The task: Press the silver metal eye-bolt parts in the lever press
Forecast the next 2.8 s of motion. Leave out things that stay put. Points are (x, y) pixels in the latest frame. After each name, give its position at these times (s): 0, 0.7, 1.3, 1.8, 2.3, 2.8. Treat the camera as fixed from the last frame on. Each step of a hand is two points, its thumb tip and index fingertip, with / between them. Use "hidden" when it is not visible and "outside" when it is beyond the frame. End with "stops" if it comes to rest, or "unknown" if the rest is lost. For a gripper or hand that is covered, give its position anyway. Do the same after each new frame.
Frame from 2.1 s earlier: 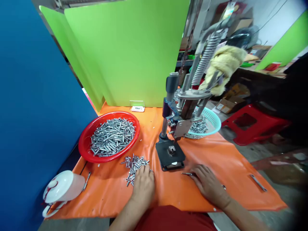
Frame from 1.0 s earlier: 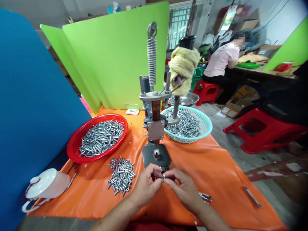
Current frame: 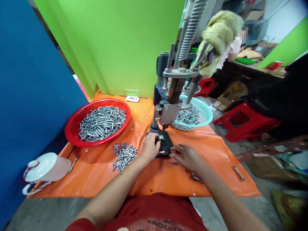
long silver eye-bolt part: (172, 163) (169, 160) (167, 152) (160, 138) stops
left hand: (159, 142)/(160, 137) (165, 161)/(166, 163) (165, 153)/(166, 151) (162, 140)/(161, 139) stops
right hand: (171, 153)/(169, 147) (173, 162)/(174, 160) (169, 152)/(168, 151) (164, 136)/(164, 136) stops

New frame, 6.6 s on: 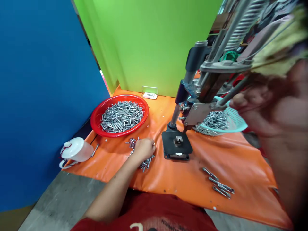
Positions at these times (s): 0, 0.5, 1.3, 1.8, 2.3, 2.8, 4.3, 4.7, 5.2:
press lever with yellow cloth-wrapped handle: (247, 110) (289, 27) (289, 27) (289, 27) (289, 27) (289, 27) hidden hidden hidden
short silver eye-bolt part: hidden (174, 145) (179, 138) (180, 139) (180, 139) hidden hidden hidden hidden
long silver eye-bolt part: hidden hidden hidden hidden (189, 151) (181, 138) stops
left hand: (154, 146)/(154, 148) (179, 146)/(175, 142) (178, 142)/(177, 137) (183, 150)/(184, 143) (189, 152)/(188, 151) (180, 140)/(180, 140) (182, 138)/(183, 141) (182, 138)/(182, 140) (183, 142)/(180, 137)

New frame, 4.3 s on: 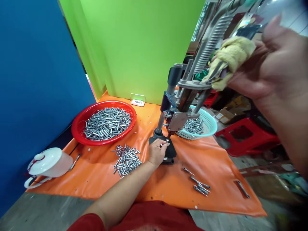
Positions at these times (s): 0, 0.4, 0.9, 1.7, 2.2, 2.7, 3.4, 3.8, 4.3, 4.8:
press lever with yellow cloth-wrapped handle: hidden hidden hidden (200, 154) (192, 154) (207, 116) (232, 58) stops
short silver eye-bolt part: hidden hidden hidden hidden hidden hidden (149, 149) (166, 149) (163, 144) (166, 144)
left hand: (168, 143)/(168, 146) (167, 143)/(168, 146) (168, 147)/(165, 142) (167, 147)/(164, 144) (168, 145)/(167, 146) (128, 121)/(128, 120) (149, 151)/(150, 151) (166, 152)/(166, 142) (164, 148)/(165, 144) (163, 147)/(165, 144)

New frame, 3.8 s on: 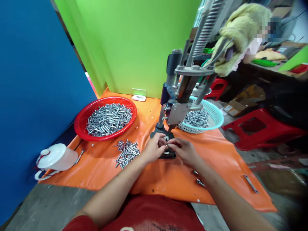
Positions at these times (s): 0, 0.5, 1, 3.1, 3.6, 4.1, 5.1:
press lever with yellow cloth-wrapped handle: (242, 35) (242, 35) (242, 35) hidden hidden (214, 156) (270, 73)
long silver eye-bolt part: (191, 165) (191, 165) (192, 165) (166, 137) (165, 139) (167, 139) (160, 137)
left hand: (167, 146)/(166, 136) (165, 142)/(166, 138) (164, 141)/(166, 138) (169, 137)/(168, 140) (168, 142)/(166, 138) (168, 141)/(166, 138) (160, 132)/(163, 137)
right hand: (168, 144)/(166, 144) (168, 140)/(165, 140) (188, 157)/(190, 158) unknown

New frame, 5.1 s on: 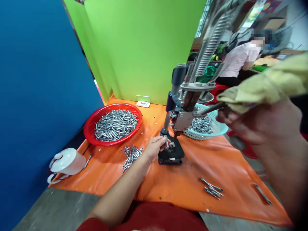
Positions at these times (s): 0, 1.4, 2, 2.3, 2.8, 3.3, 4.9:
press lever with yellow cloth-wrapped handle: (269, 85) (238, 57) (238, 57) (238, 57) (238, 57) (238, 57) hidden
short silver eye-bolt part: hidden (172, 150) (171, 143) (171, 144) (172, 143) (171, 144) hidden
long silver eye-bolt part: hidden hidden hidden hidden (198, 162) (196, 149) (171, 143)
left hand: (167, 137)/(170, 143) (173, 152)/(171, 147) (170, 147)/(172, 143) (170, 147)/(172, 143) (171, 147)/(172, 143) (172, 148)/(172, 142) (175, 143)/(174, 146)
right hand: (262, 83)/(236, 101) (176, 150)/(175, 150) (173, 144)/(173, 143) (207, 177)/(208, 170) (201, 165)/(200, 164) (192, 151)/(194, 149) unknown

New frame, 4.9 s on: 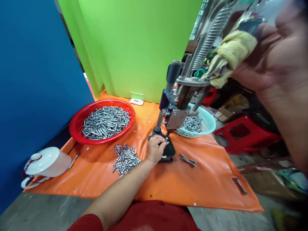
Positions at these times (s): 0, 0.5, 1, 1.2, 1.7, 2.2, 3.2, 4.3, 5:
press lever with yellow cloth-wrapped handle: hidden hidden (234, 155) (203, 155) (192, 151) (205, 122) (235, 53) stops
short silver eye-bolt part: hidden hidden hidden hidden hidden hidden (162, 150) (162, 143) (163, 142)
left hand: (167, 142)/(166, 144) (167, 142)/(166, 144) (166, 146)/(164, 142) (166, 146)/(164, 142) (169, 145)/(166, 142) (166, 142)/(166, 145) (167, 151)/(163, 150) (161, 146)/(162, 141) (162, 146)/(162, 141)

